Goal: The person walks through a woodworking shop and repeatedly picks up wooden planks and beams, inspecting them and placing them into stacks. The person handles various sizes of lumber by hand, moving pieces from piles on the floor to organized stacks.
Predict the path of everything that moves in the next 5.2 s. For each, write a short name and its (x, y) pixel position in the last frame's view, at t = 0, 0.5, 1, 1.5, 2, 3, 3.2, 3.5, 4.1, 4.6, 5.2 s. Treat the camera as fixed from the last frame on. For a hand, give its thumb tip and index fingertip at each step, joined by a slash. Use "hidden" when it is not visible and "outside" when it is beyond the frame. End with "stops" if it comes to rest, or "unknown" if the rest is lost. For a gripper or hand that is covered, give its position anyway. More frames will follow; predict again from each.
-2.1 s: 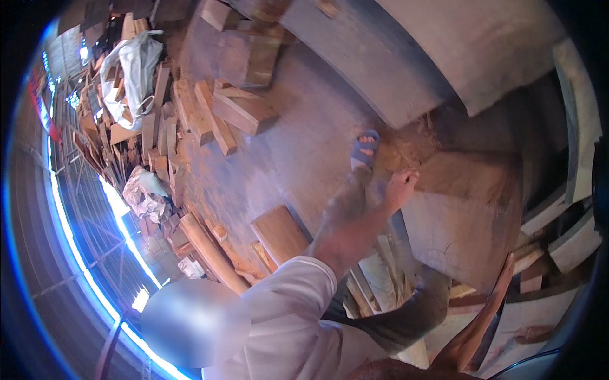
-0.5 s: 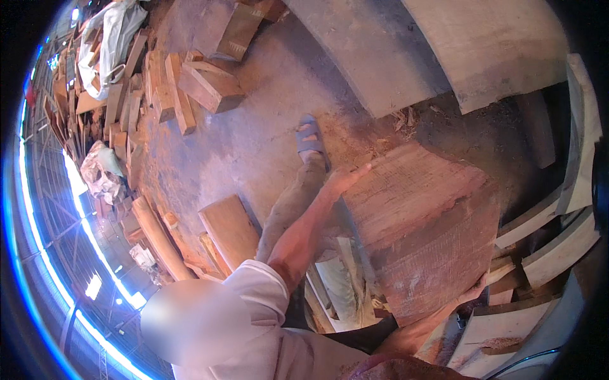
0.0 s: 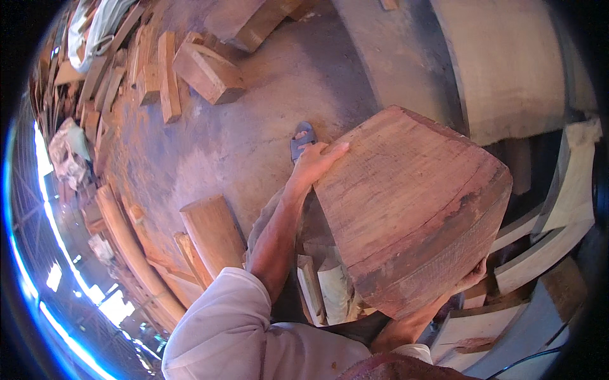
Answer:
large reddish wooden block: (411, 209) (418, 192) (402, 198) (360, 157) (260, 37) stops
slotted round beam with rough end: (337, 290) (337, 290) (337, 290) (337, 290) (337, 290) (337, 290) (337, 290) (337, 290) (338, 307) (343, 331) (383, 361)
left hand: (343, 146)/(329, 153) (339, 128)/(324, 138) (322, 149)/(315, 161) (245, 105)/(259, 120) (246, 105)/(214, 93) (265, 125)/(259, 117) (350, 178)/(344, 159) (332, 185)/(339, 164) (367, 203)/(391, 196) (386, 203)/(406, 191) (388, 210)/(408, 194)
right hand: (483, 258)/(481, 241) (497, 251)/(494, 233) (494, 236)/(489, 218) (453, 181)/(445, 156) (366, 195)/(381, 182) (304, 282)/(305, 278) (302, 285)/(299, 280) (284, 270)/(279, 264) (297, 262)/(298, 240) (304, 268)/(302, 249) (425, 263)/(416, 255)

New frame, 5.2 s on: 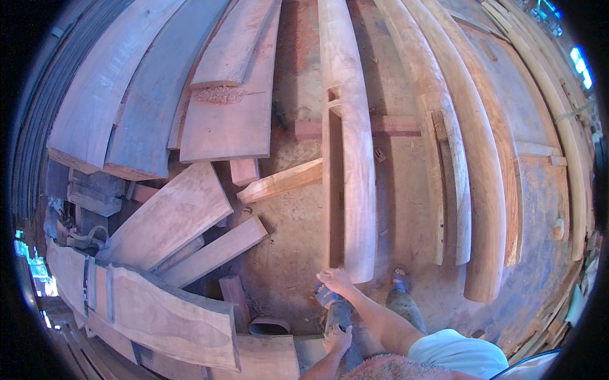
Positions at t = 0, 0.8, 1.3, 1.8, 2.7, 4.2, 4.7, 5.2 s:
slotted round beam with rough end: (346, 104) (296, 130) (298, 134) (297, 145) (276, 205) (283, 168) (278, 158) (280, 160)
slotted round wooden beam: (433, 104) (433, 104) (433, 104) (433, 104) (433, 104) (433, 104) (463, 209) (435, 191)
left hand: (352, 327)/(337, 325) (350, 333)/(337, 329) (348, 331)/(336, 324) (338, 325)/(324, 318) (267, 237)/(257, 239) (265, 238)/(257, 238) (260, 235)/(257, 237) (267, 234)/(261, 235)
right hand: (324, 276)/(330, 271) (307, 269)/(320, 251) (277, 275)/(280, 262) (318, 273)/(318, 268) (356, 255)/(358, 257) (373, 251)/(378, 248) (479, 236)/(477, 239) (449, 245)/(454, 248)

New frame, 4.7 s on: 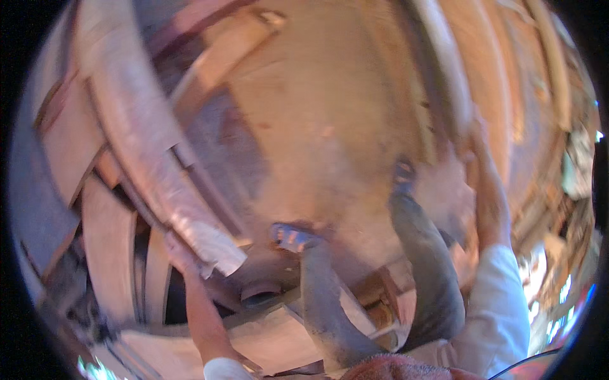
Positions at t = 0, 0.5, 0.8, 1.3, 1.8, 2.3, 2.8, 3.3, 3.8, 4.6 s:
slotted round beam with rough end: (138, 119) (133, 126) (133, 120) (89, 69) (67, 69) (76, 89) stops
slotted round wooden beam: (433, 66) (381, 48) (287, 113) hidden (106, 43) stops
thick round wooden beam: (483, 85) (483, 85) (483, 85) (483, 85) (483, 85) (483, 85) (481, 40) (481, 89) (482, 101) (442, 50)
left hand: (167, 239)/(169, 238) (171, 234)/(169, 235) (171, 233)/(171, 234) (178, 255)/(166, 257) (219, 287)/(204, 288) (394, 274)/(377, 267) (427, 286)/(404, 284) (492, 133)/(475, 136) (495, 134)/(480, 137) (441, 223)/(420, 234)
right hand: (466, 104)/(461, 105) (432, 128)/(439, 130) (351, 214)/(360, 192) (329, 192)/(347, 169) (364, 212)/(367, 197) (489, 189)/(485, 187) (486, 156)/(483, 155) (486, 154)/(479, 150) (486, 149)/(474, 151) (471, 238)/(469, 215)

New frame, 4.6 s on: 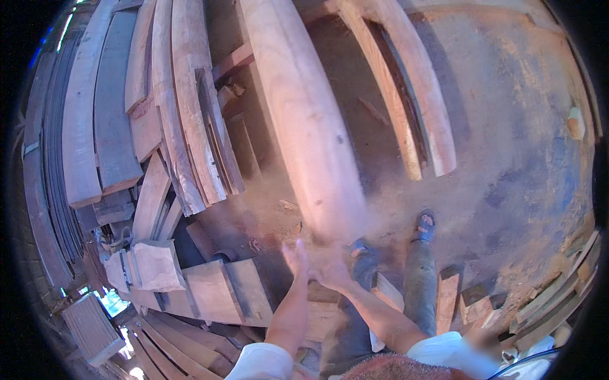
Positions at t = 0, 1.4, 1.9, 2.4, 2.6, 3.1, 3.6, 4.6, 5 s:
thick round wooden beam: (297, 100) (214, 81) stops
left hand: (298, 241)/(284, 243) (480, 194)/(469, 200) outside outside outside outside outside unknown
right hand: (317, 269)/(327, 249) (570, 164)/(567, 164) (554, 54)/(551, 58) unknown

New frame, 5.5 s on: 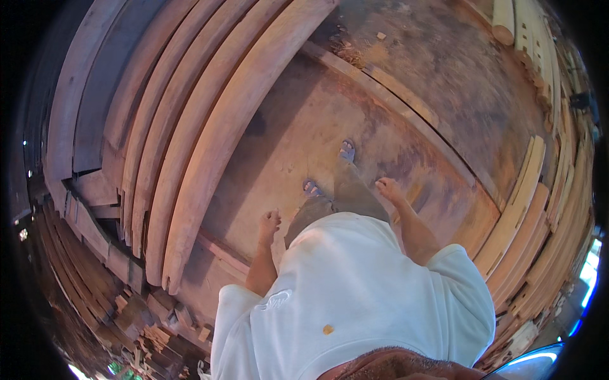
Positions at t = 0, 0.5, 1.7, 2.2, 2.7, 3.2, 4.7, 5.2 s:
smooth orange-brown round beam: (233, 114) (233, 114) (285, 13) outside outside outside (301, 16) (301, 16)
left hand: (276, 208)/(278, 213) (273, 141)/(271, 147) (244, 35)/(235, 29) (288, 5)/(282, 1) (293, 9)/(285, 2) (292, 8)/(284, 2) (282, 28)/(282, 28) unknown
right hand: (375, 183)/(376, 183) (385, 112)/(386, 117) (276, 34)/(279, 29) (302, 28)/(304, 27) (335, 49)/(338, 46) (335, 48)/(340, 49) (320, 147)/(324, 149) (269, 148)/(271, 145)

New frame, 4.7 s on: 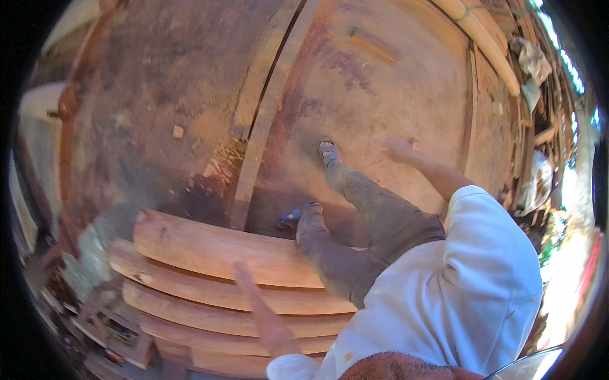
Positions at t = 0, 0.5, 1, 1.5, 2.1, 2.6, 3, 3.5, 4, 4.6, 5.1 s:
right hand: (385, 159)/(383, 154) (398, 211)/(393, 211) (440, 165)/(436, 165) (447, 141)/(442, 143) (468, 72)/(463, 75) (464, 94)/(459, 98) (487, 88)/(485, 89) (462, 57)/(463, 60) outside outside outside

